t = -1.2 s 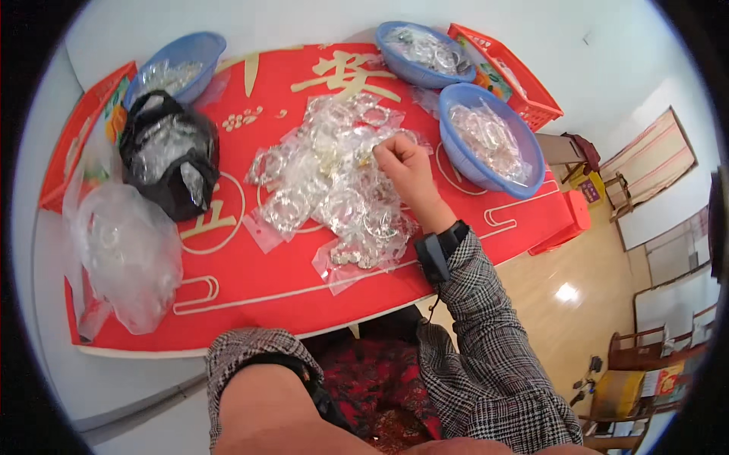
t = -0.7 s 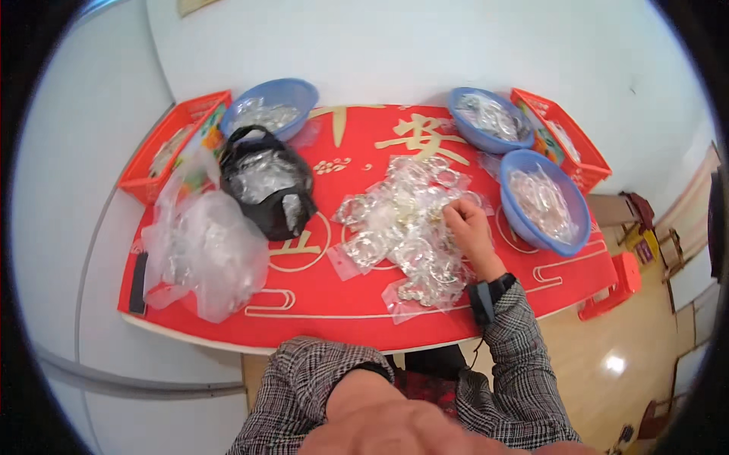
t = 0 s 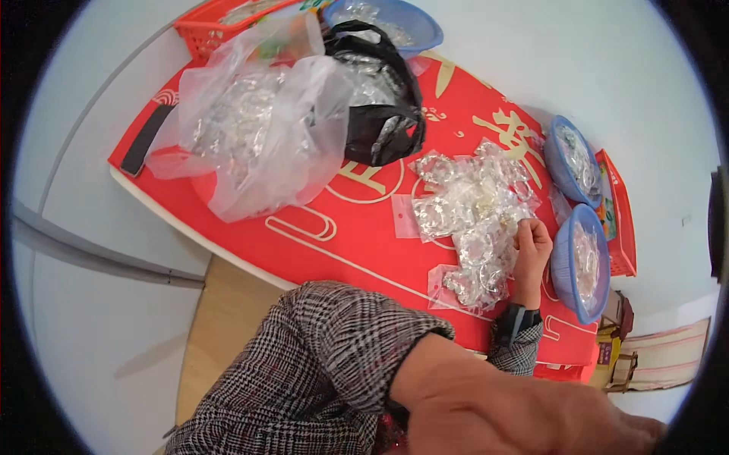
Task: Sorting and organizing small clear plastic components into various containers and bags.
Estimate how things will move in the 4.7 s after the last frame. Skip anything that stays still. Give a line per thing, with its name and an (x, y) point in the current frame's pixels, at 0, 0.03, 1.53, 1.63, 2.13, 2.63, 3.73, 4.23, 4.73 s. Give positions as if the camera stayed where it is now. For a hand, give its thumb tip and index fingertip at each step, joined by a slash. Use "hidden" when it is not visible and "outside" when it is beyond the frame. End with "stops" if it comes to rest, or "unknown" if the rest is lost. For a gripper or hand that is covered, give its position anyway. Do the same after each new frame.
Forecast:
right hand: (525, 219)/(521, 227) (525, 219)/(521, 227) (510, 219)/(507, 224) (511, 218)/(508, 223) (515, 223)/(512, 227) (521, 222)/(517, 228) (515, 219)/(511, 223) stops

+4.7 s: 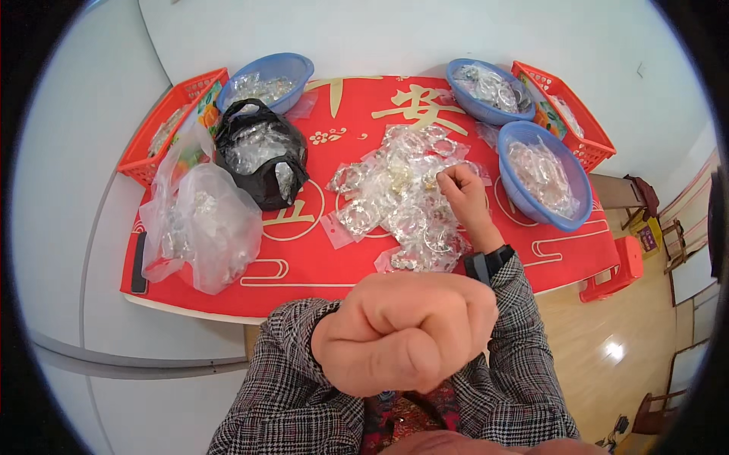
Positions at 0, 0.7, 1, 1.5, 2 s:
left hand: (393, 374)/(433, 395) (368, 425)/(477, 401) outside/(536, 419) (318, 421)/(460, 396) (456, 351)/(379, 343)

